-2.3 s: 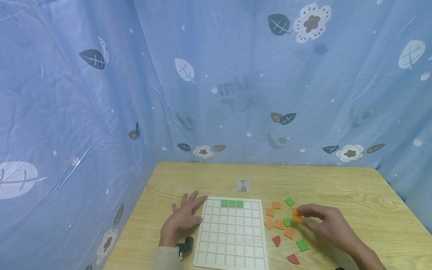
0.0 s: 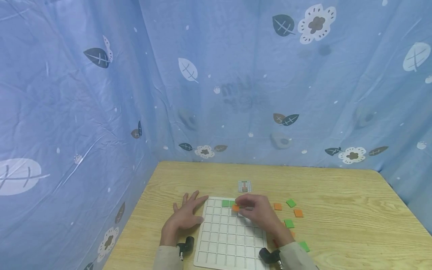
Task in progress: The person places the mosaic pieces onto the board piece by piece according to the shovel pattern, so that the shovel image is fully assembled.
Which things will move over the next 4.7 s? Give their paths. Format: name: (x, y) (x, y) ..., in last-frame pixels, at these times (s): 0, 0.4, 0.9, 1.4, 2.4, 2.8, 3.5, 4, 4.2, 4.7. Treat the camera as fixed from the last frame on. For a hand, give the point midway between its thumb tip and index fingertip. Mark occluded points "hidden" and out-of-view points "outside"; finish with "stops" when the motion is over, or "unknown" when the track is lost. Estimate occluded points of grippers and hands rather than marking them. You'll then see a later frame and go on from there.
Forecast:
right hand: (237, 209) (235, 210) (234, 211) (233, 211) (237, 211) (251, 211) (285, 207) (301, 202) (305, 201) (303, 206)

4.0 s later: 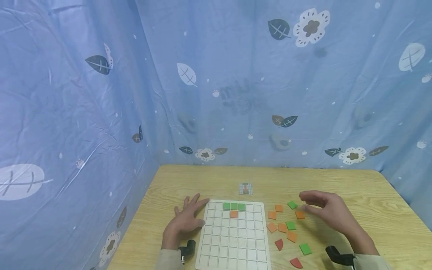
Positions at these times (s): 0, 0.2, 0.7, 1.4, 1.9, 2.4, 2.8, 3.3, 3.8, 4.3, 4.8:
orange square tile: (300, 214) (300, 214) (300, 214) (300, 214) (300, 214) (300, 214) (300, 214) (296, 207) (275, 202) (257, 206) (246, 210)
right hand: (302, 203) (305, 202) (304, 207) (302, 213) (301, 214) (302, 215) (302, 214) (298, 207) (278, 202) (260, 207) (248, 211)

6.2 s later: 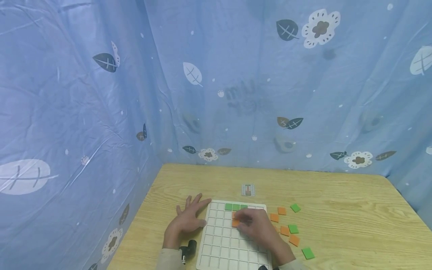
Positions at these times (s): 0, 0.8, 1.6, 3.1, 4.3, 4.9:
right hand: (237, 223) (236, 224) (250, 215) (297, 240) (296, 244) (297, 235)

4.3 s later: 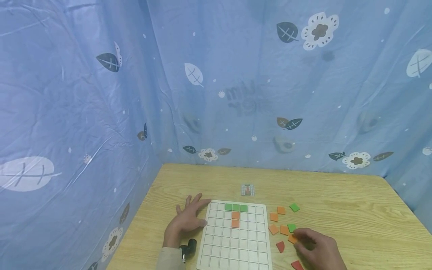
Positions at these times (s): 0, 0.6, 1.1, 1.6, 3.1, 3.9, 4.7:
orange square tile: (293, 239) (293, 232) (274, 223) (260, 217) (236, 233) stops
right hand: (295, 243) (296, 234) (277, 225) (263, 219) (238, 234) (237, 235) (240, 230)

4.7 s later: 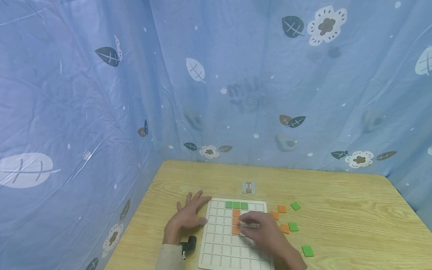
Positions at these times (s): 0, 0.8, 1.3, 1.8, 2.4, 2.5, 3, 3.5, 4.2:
green square tile: (295, 205) (295, 205) (295, 205) (295, 205) (295, 207) (295, 207) (294, 206) (288, 206) (268, 215)
right hand: (241, 228) (276, 210) (294, 201) (295, 202) (297, 207) (297, 207) (297, 206) (292, 206) (272, 216)

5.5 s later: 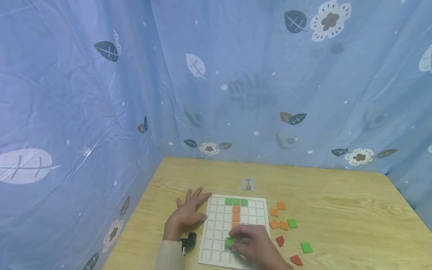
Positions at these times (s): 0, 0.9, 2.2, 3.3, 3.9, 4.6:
right hand: (231, 244) (228, 246) (285, 212) (293, 221) stops

